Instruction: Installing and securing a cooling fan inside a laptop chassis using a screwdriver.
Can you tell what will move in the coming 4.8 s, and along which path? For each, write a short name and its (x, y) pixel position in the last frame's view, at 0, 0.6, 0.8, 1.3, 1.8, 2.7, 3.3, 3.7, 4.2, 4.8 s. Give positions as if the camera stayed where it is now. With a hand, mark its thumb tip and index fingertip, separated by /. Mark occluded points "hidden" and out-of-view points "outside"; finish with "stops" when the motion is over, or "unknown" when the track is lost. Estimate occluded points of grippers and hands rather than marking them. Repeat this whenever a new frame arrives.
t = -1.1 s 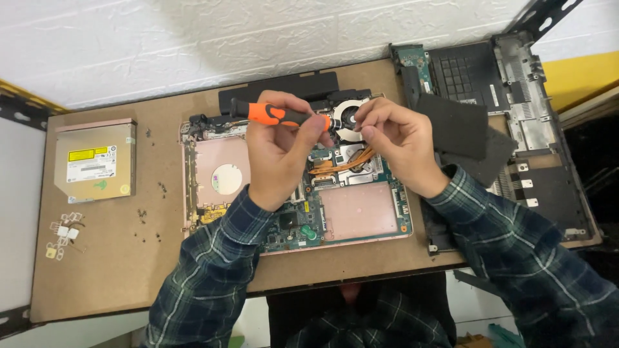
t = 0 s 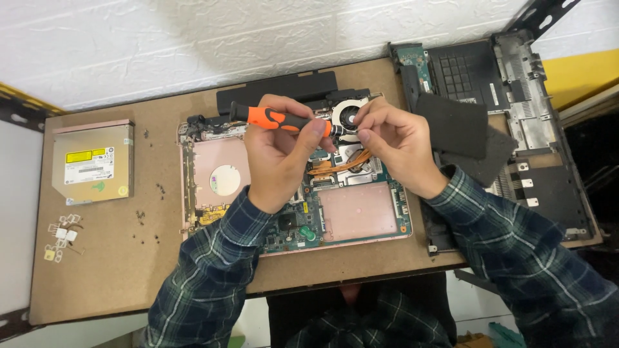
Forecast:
orange and black screwdriver: (285, 122) (283, 120) (285, 119) (279, 121) (284, 122) (287, 123) (277, 115) (284, 98) (310, 113) (308, 113)
left hand: (322, 125)/(310, 114) (321, 123)/(308, 112) (322, 123)/(310, 111) (316, 121)/(305, 112) (320, 122)/(306, 115) (323, 124)/(309, 116) (313, 113)/(300, 107) (310, 109)/(297, 94) (330, 128)/(324, 115) (327, 126)/(321, 114)
right hand: (358, 130)/(357, 131) (357, 130)/(354, 132) (356, 130)/(354, 131) (358, 128)/(357, 131) (356, 130)/(354, 134) (355, 130)/(353, 132) (363, 118)/(359, 108) (349, 140)/(347, 136) stops

